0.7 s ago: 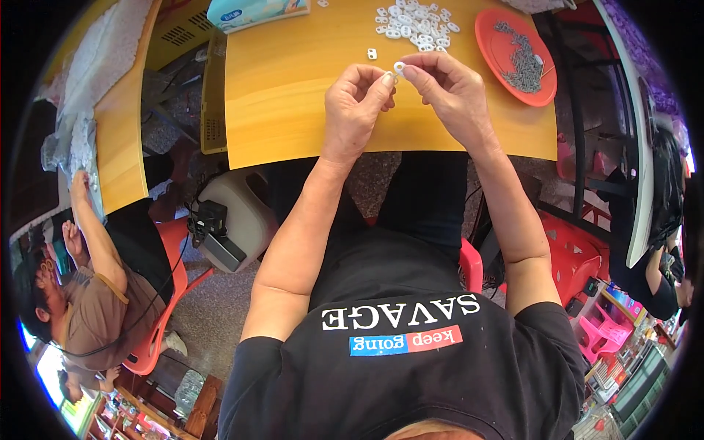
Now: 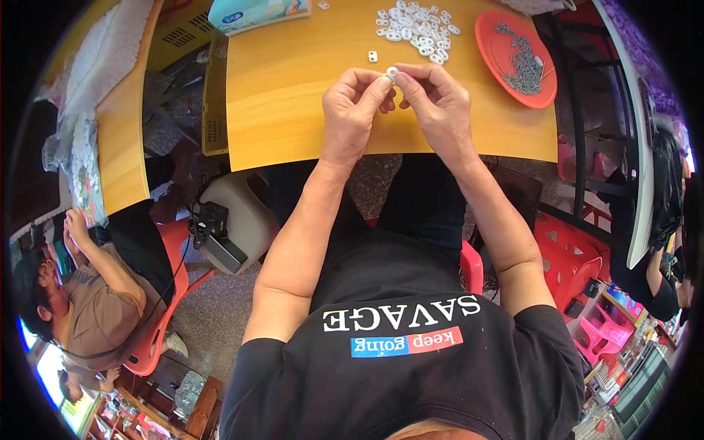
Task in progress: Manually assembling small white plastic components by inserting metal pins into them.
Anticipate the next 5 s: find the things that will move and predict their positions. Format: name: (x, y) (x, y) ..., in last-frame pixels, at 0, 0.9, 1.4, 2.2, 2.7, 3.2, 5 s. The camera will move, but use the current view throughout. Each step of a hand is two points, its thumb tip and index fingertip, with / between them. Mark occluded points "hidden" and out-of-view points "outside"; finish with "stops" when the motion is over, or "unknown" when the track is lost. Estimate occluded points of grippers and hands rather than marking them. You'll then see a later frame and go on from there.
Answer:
white oval plastic shell: (392, 73) (398, 92) (301, 66) hidden hidden hidden hidden
small white plastic insert: (373, 56) (373, 56) (373, 56) (373, 60) (373, 63) (390, 70) (399, 80)
left hand: (387, 80)/(387, 82) (397, 98)/(413, 92) (307, 67)/(313, 57) (357, 78)/(358, 63) (363, 82)/(363, 69) (377, 79)/(377, 70) (380, 89)/(384, 80)
right hand: (396, 77)/(394, 74) (413, 98)/(412, 57) (403, 103)/(393, 70) (380, 54)/(382, 46) (378, 58)/(376, 60) (396, 84)/(394, 73) (496, 64)/(502, 61)

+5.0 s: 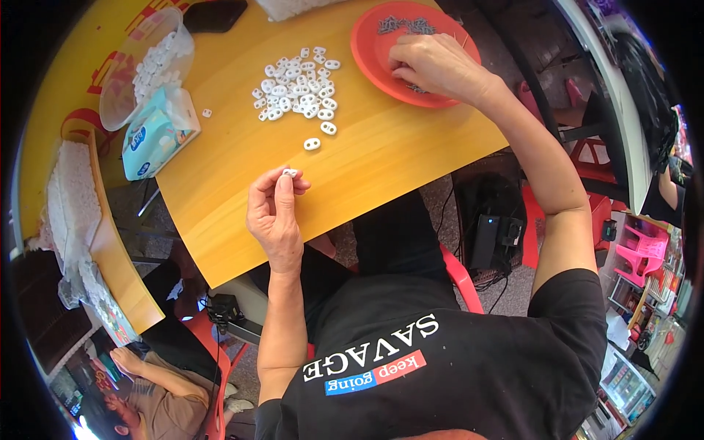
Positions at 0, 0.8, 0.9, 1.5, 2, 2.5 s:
small metal pin: hidden (320, 110) (299, 141) (289, 162) (290, 163) hidden
right hand: (401, 69)/(406, 62) (335, 109)/(321, 103) (306, 141)/(300, 133) (289, 155)/(291, 158) stops

